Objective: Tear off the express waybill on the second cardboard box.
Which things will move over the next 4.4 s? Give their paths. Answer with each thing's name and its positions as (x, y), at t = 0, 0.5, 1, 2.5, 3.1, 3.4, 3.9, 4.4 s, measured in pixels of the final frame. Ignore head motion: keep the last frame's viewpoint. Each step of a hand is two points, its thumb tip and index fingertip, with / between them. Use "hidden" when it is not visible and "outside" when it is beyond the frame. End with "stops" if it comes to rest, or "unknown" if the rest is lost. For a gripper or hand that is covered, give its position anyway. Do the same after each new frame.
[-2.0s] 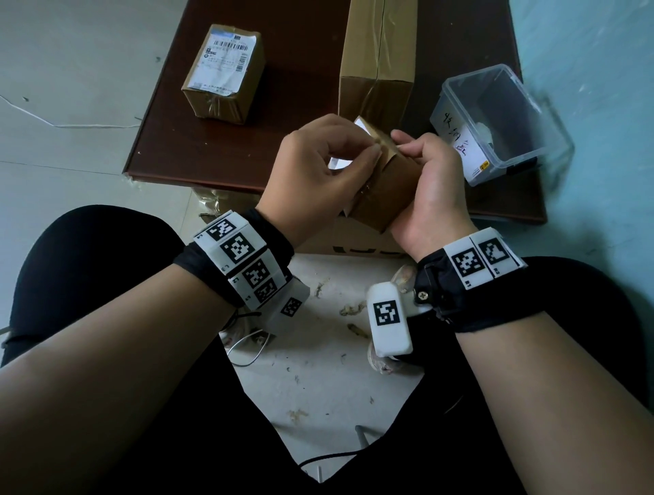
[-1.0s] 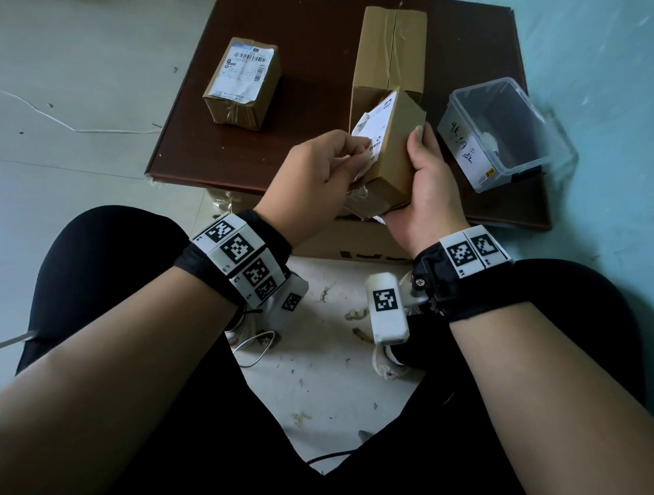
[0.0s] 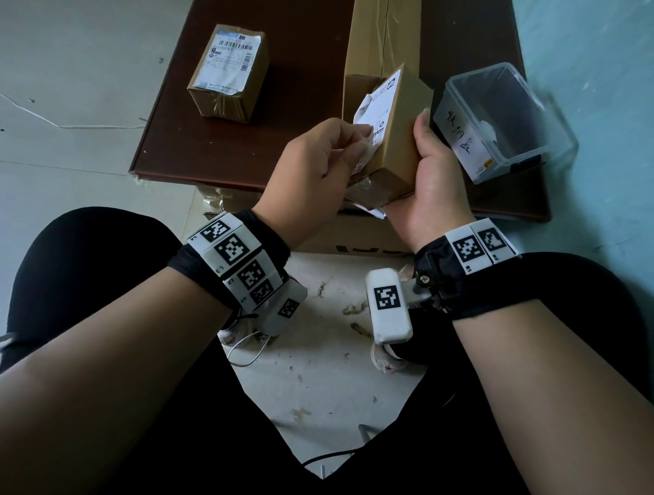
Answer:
slim brown cardboard box: (391, 138) (392, 137) (392, 138) (391, 140) (391, 134) (386, 122) (388, 133) (387, 133)
white express waybill: (375, 115) (374, 115) (375, 116) (374, 119) (373, 114) (360, 102) (371, 109) (370, 110)
left hand: (354, 143)/(360, 151) (351, 139)/(354, 150) (349, 140)/(347, 154) (343, 138)/(345, 148) (338, 138)/(346, 150) (358, 135)/(353, 126) (355, 139)/(354, 147) (351, 137)/(348, 146)
right hand: (416, 118)/(390, 125) (417, 119)/(396, 120) (417, 120)/(395, 123) (419, 120)/(395, 124) (420, 115)/(394, 120) (391, 113)/(389, 119) (409, 99)/(385, 117) (415, 101)/(387, 119)

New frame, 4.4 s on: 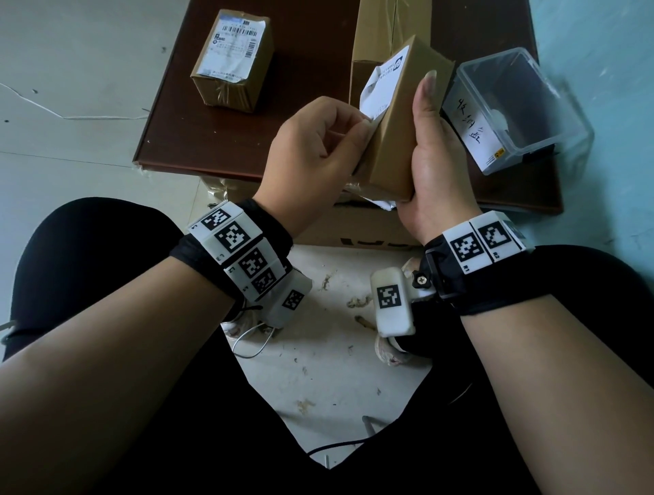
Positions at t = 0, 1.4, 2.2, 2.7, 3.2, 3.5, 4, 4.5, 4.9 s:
slim brown cardboard box: (396, 120) (386, 123) (388, 138) (388, 139) (387, 140) (382, 144) (377, 160) stops
white express waybill: (380, 96) (366, 88) (372, 102) (373, 104) (373, 102) (367, 103) (382, 115) stops
left hand: (360, 124)/(356, 134) (356, 119)/(356, 118) (354, 130)/(349, 140) (354, 127)/(352, 138) (366, 120)/(362, 121) (364, 119)/(361, 113) (361, 137)/(359, 138) (358, 137)/(361, 135) (357, 134)/(358, 139)
right hand: (426, 86)/(397, 105) (401, 91)/(383, 113) (410, 91)/(378, 116) (410, 90)/(378, 116) (408, 87)/(389, 105) (399, 94)/(387, 114) (412, 84)/(368, 115) (417, 93)/(371, 120) (417, 94)/(372, 123)

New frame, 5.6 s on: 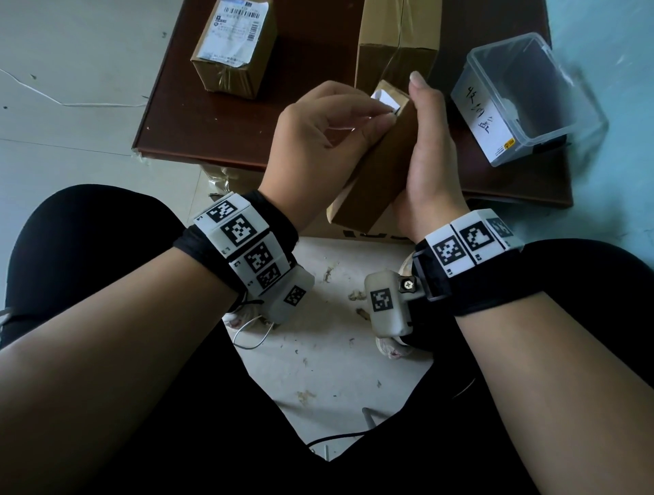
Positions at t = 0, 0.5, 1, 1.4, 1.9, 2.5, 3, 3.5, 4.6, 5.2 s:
slim brown cardboard box: (378, 156) (379, 147) (378, 146) (379, 145) (383, 122) (382, 115) (388, 108) (392, 105) (393, 104) (385, 128)
white express waybill: (384, 102) (379, 96) (381, 95) (376, 98) (368, 96) (371, 89) (368, 97) (373, 96) (374, 92) (357, 104)
left hand: (378, 119)/(377, 109) (362, 110)/(358, 120) (360, 108)/(361, 116) (363, 106)/(360, 112) (352, 108)/(348, 121) (344, 101)/(345, 111) (348, 109)/(348, 120) (354, 105)/(357, 117) (352, 111)/(365, 123) (378, 117)/(363, 127)
right hand: (405, 83)/(376, 114) (402, 81)/(384, 107) (411, 87)/(388, 106) (411, 91)/(386, 106) (419, 92)/(394, 86) (410, 90)/(418, 76) (416, 89)/(416, 69) (428, 84)/(423, 65) (426, 76)/(423, 58) (418, 69)/(401, 98)

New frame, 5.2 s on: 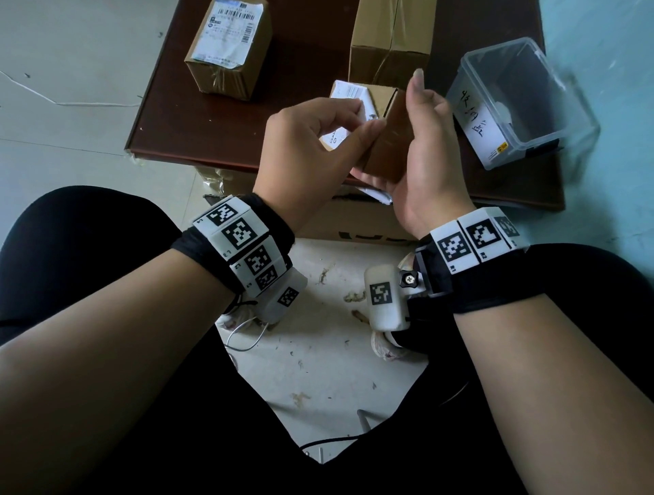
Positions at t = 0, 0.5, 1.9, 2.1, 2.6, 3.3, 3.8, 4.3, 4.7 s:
slim brown cardboard box: (378, 131) (369, 116) (393, 77) (391, 77) (404, 75) (419, 81) (414, 88) (405, 90) (402, 92)
white express waybill: (349, 107) (341, 85) (361, 48) (356, 52) (369, 52) (382, 55) (379, 63) (373, 66) (373, 61)
left hand: (370, 120)/(356, 130) (351, 116)/(341, 116) (342, 110)/(349, 104) (326, 106)/(345, 120) (349, 114)/(350, 109) (351, 123)/(359, 129) (356, 121)/(356, 131) (347, 115)/(348, 128) (366, 107)/(358, 111)
right hand: (411, 73)/(394, 102) (370, 105)/(374, 115) (402, 81)/(380, 86) (393, 85)/(379, 85) (349, 101)/(389, 84) (354, 99)/(407, 82) (368, 96)/(408, 88) (371, 79)/(396, 84) (389, 68)/(403, 76)

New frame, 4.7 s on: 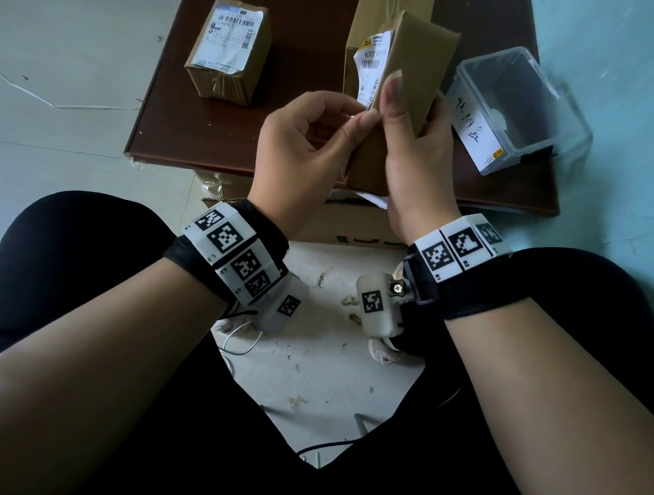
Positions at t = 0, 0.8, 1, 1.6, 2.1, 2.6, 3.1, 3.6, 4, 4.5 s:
slim brown cardboard box: (399, 100) (426, 38) (437, 8) (425, 4) (424, 10) (431, 10) (415, 14) (398, 26) (396, 38) (391, 44)
white express waybill: (371, 70) outside outside outside outside outside (391, 0) (370, 56) (371, 68) (368, 74)
left hand: (364, 115)/(356, 118) (381, 41)/(371, 56) outside/(396, 14) outside/(393, 6) outside/(397, 2) outside/(404, 3) outside outside outside outside
right hand: (386, 78)/(400, 84) outside/(412, 22) outside/(440, 7) outside outside outside outside outside outside outside

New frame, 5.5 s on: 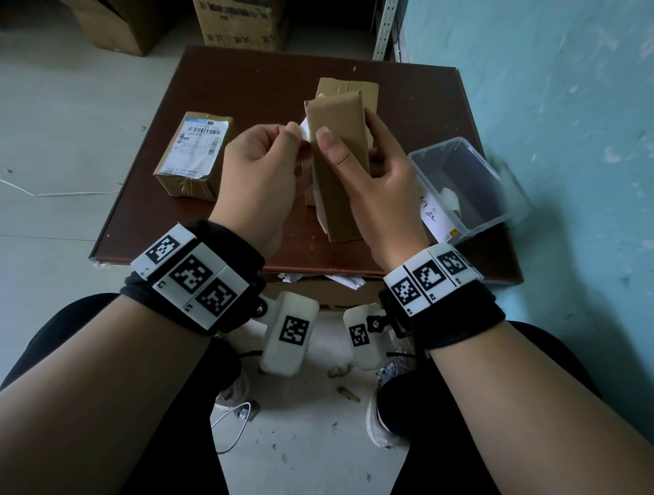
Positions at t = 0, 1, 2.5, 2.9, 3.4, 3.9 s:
slim brown cardboard box: (338, 165) (340, 164) (338, 170) (341, 168) (341, 168) (352, 168)
white express waybill: (312, 163) (315, 175) (312, 178) (317, 173) (318, 174) (327, 176)
left hand: (294, 128)/(308, 144) (298, 122)/(308, 107) (300, 124)/(304, 116) (308, 132)/(306, 122) (296, 146)/(309, 128) (299, 150)/(316, 129)
right hand: (325, 128)/(353, 104) (344, 121)/(326, 142) (343, 125)/(319, 152) (346, 120)/(323, 145) (350, 122)/(324, 147) (350, 124)/(329, 145)

